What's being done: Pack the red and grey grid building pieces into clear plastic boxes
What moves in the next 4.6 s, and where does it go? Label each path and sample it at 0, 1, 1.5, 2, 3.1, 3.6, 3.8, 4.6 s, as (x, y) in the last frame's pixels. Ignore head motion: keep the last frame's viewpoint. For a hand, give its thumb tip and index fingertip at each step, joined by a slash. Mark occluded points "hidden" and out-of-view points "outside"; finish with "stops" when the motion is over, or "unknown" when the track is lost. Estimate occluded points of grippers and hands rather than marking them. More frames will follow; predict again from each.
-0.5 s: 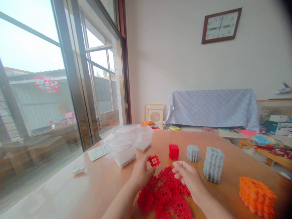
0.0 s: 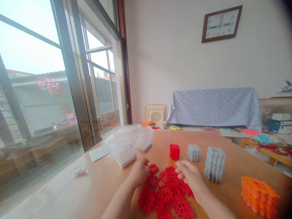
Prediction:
red grid building piece: (153, 181) (157, 170) (165, 168) (163, 169) (152, 165) (153, 166) (152, 167) (152, 169)
left hand: (148, 170)/(149, 163) (153, 173)/(153, 167) (166, 168)/(162, 167) (160, 169)/(161, 161) (153, 172)/(151, 163) (153, 172)/(152, 162) (152, 175)/(153, 166) (150, 176)/(153, 165)
right hand: (178, 163)/(177, 168) (175, 164)/(174, 170) (170, 170)/(170, 175) (171, 169)/(169, 168) (174, 165)/(173, 172) (174, 166)/(173, 171) (175, 164)/(174, 170) (182, 160)/(180, 165)

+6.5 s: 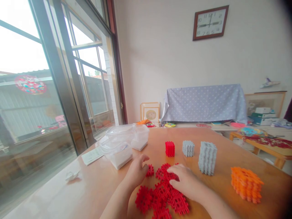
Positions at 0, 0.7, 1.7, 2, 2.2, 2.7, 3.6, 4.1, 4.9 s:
red grid building piece: (167, 169) (165, 163) (147, 164) (147, 167) (148, 168) (147, 168) hidden hidden hidden
red grid building piece: hidden hidden (161, 174) (161, 174) (161, 174) (161, 174) (157, 170) (146, 165) (146, 167)
left hand: (145, 167)/(149, 160) (162, 167)/(164, 163) (143, 171)/(146, 161) (144, 175)/(146, 167) (146, 177)/(146, 168) (144, 177)/(147, 170) (155, 170)/(156, 164) (147, 165)/(145, 162) (145, 176)/(146, 162)
right hand: (173, 180)/(168, 175) (169, 165)/(169, 169) (171, 163)/(172, 170) (174, 160)/(173, 167) (174, 161)/(173, 167) (169, 172)/(167, 164) (162, 176)/(157, 159) (165, 170)/(163, 158) (169, 166)/(167, 159)

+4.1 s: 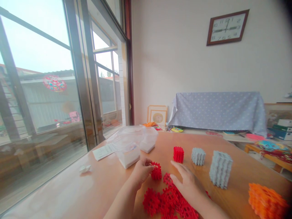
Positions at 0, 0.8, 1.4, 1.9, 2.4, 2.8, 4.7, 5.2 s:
red grid building piece: hidden hidden (188, 176) (186, 175) (187, 173) (178, 172) (156, 168) (155, 167)
left hand: (156, 168)/(153, 165) (153, 178)/(154, 165) (152, 175)/(152, 162) (153, 169)/(156, 163) (159, 172)/(162, 168) (174, 178)/(172, 178) (155, 177)/(154, 163) (152, 177)/(155, 170)
right hand: (174, 175)/(172, 162) (179, 171)/(176, 164) (185, 178)/(182, 167) (186, 189)/(179, 181) (187, 167)/(183, 164) (183, 164)/(177, 162) (185, 166)/(182, 167) (188, 165)/(185, 165)

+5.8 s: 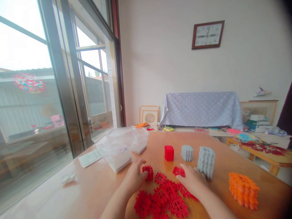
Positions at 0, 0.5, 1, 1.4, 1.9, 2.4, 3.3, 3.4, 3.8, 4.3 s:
red grid building piece: (179, 172) (174, 174) (163, 172) (162, 171) (161, 170) (147, 164) (146, 168) (147, 168) (147, 168) hidden
left hand: (144, 174)/(146, 163) (149, 168)/(151, 164) (159, 169)/(161, 174) (160, 175)/(157, 167) (159, 178)/(158, 164) (144, 169)/(144, 159) (143, 177)/(145, 164) (143, 178)/(146, 165) (143, 177)/(146, 165) (152, 167)/(151, 163)
right hand: (180, 176)/(180, 167) (176, 170)/(176, 171) (167, 170)/(167, 172) (170, 167)/(168, 161) (168, 168)/(166, 165) (175, 163)/(172, 163) (174, 171)/(173, 165) (172, 173)/(172, 167) (174, 176)/(171, 165) (174, 170)/(170, 169)

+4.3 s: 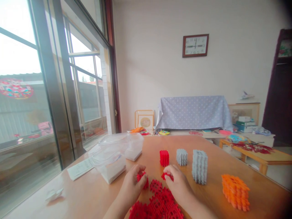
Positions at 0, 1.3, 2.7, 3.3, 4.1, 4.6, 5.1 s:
red grid building piece: (167, 176) (147, 172) (141, 177) (142, 176) (142, 176) (142, 176) hidden
red grid building piece: hidden hidden hidden hidden (163, 192) (158, 180) (159, 177)
left hand: (146, 175)/(146, 170) (149, 178)/(147, 167) (137, 186)/(141, 176) (143, 187)/(148, 180) (158, 205)/(161, 196) (158, 184)/(158, 185) (156, 188)/(155, 174)
right hand: (169, 177)/(165, 176) (164, 176)/(162, 168) (165, 173)/(163, 172) (165, 193)/(162, 177) (169, 201)/(161, 191) (163, 181)/(161, 184) (165, 177)/(165, 183)

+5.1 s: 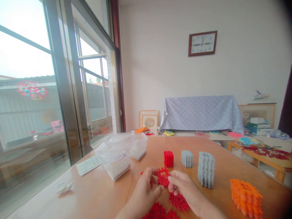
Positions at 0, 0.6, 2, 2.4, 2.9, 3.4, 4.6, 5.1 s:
red grid building piece: (163, 177) (151, 169) (147, 174) stops
left hand: (161, 188)/(159, 174) (147, 179)/(147, 168) (135, 168)/(136, 163) (138, 181)/(138, 175) (139, 183)/(139, 174) (138, 183)/(137, 173) outside/(151, 199) outside/(154, 204)
right hand: (169, 177)/(170, 184) (171, 172)/(168, 177) (178, 171)/(175, 169) (165, 186)/(160, 177) (158, 191)/(153, 178) (159, 190)/(154, 176) (168, 199)/(168, 181) (171, 191)/(166, 175)

